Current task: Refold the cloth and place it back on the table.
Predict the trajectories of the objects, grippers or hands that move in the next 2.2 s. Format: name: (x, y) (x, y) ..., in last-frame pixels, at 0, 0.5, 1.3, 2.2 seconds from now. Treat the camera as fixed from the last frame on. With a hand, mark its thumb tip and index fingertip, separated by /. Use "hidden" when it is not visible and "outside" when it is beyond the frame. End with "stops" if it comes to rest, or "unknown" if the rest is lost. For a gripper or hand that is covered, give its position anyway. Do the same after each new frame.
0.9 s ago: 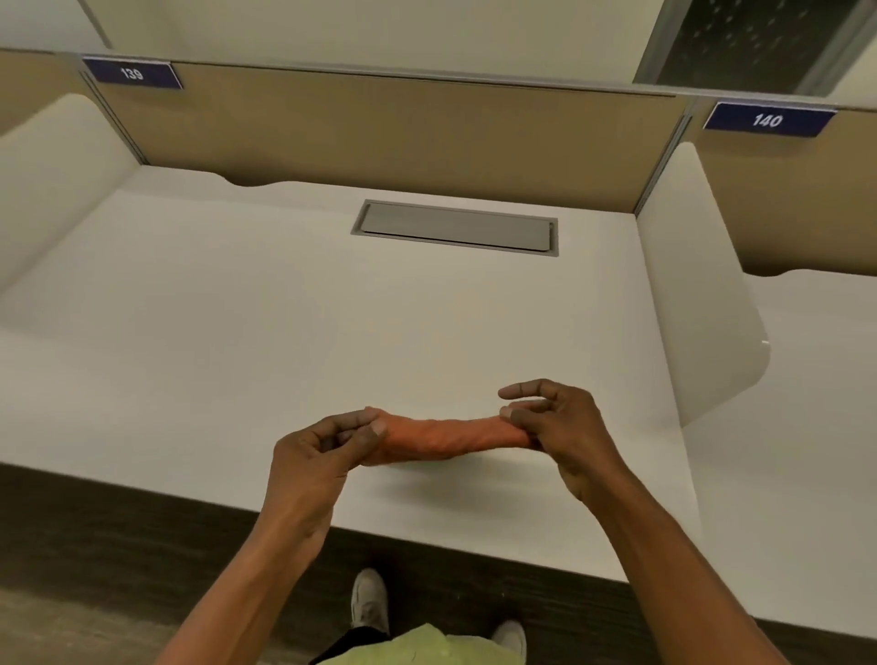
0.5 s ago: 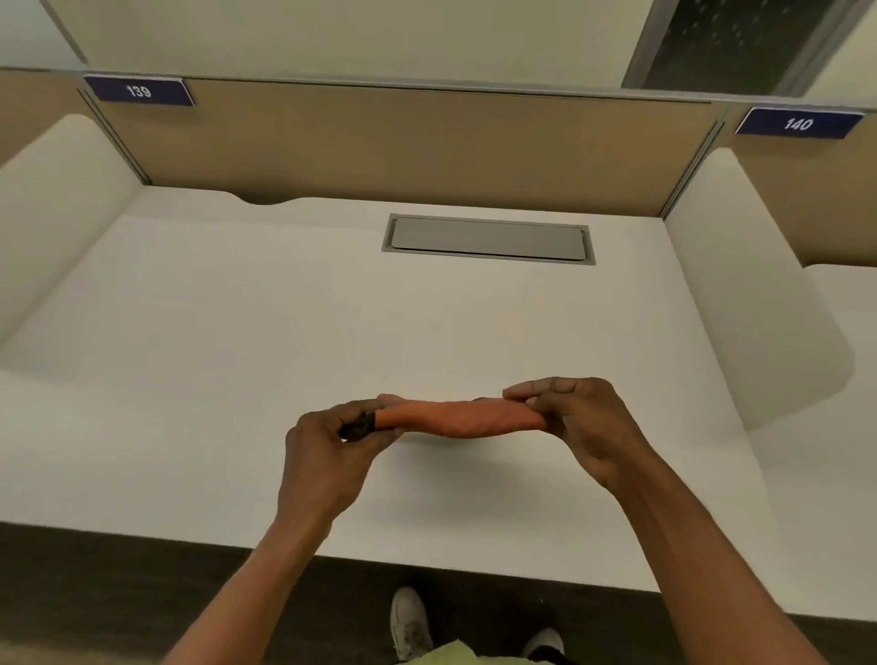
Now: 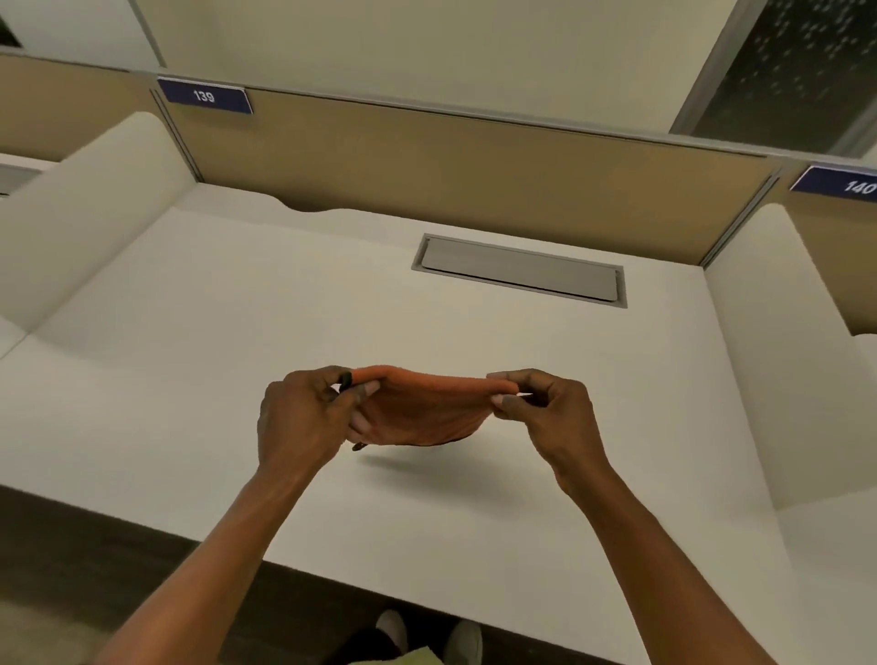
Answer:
orange cloth with black trim: (426, 407) (385, 348) (368, 285) (371, 288)
left hand: (371, 378)/(368, 396) (334, 320)/(330, 332) (344, 252)/(335, 254) (348, 320)/(348, 263)
right hand: (497, 401)/(492, 381) (454, 328)/(448, 316) (410, 267)/(421, 252) (379, 319)/(400, 286)

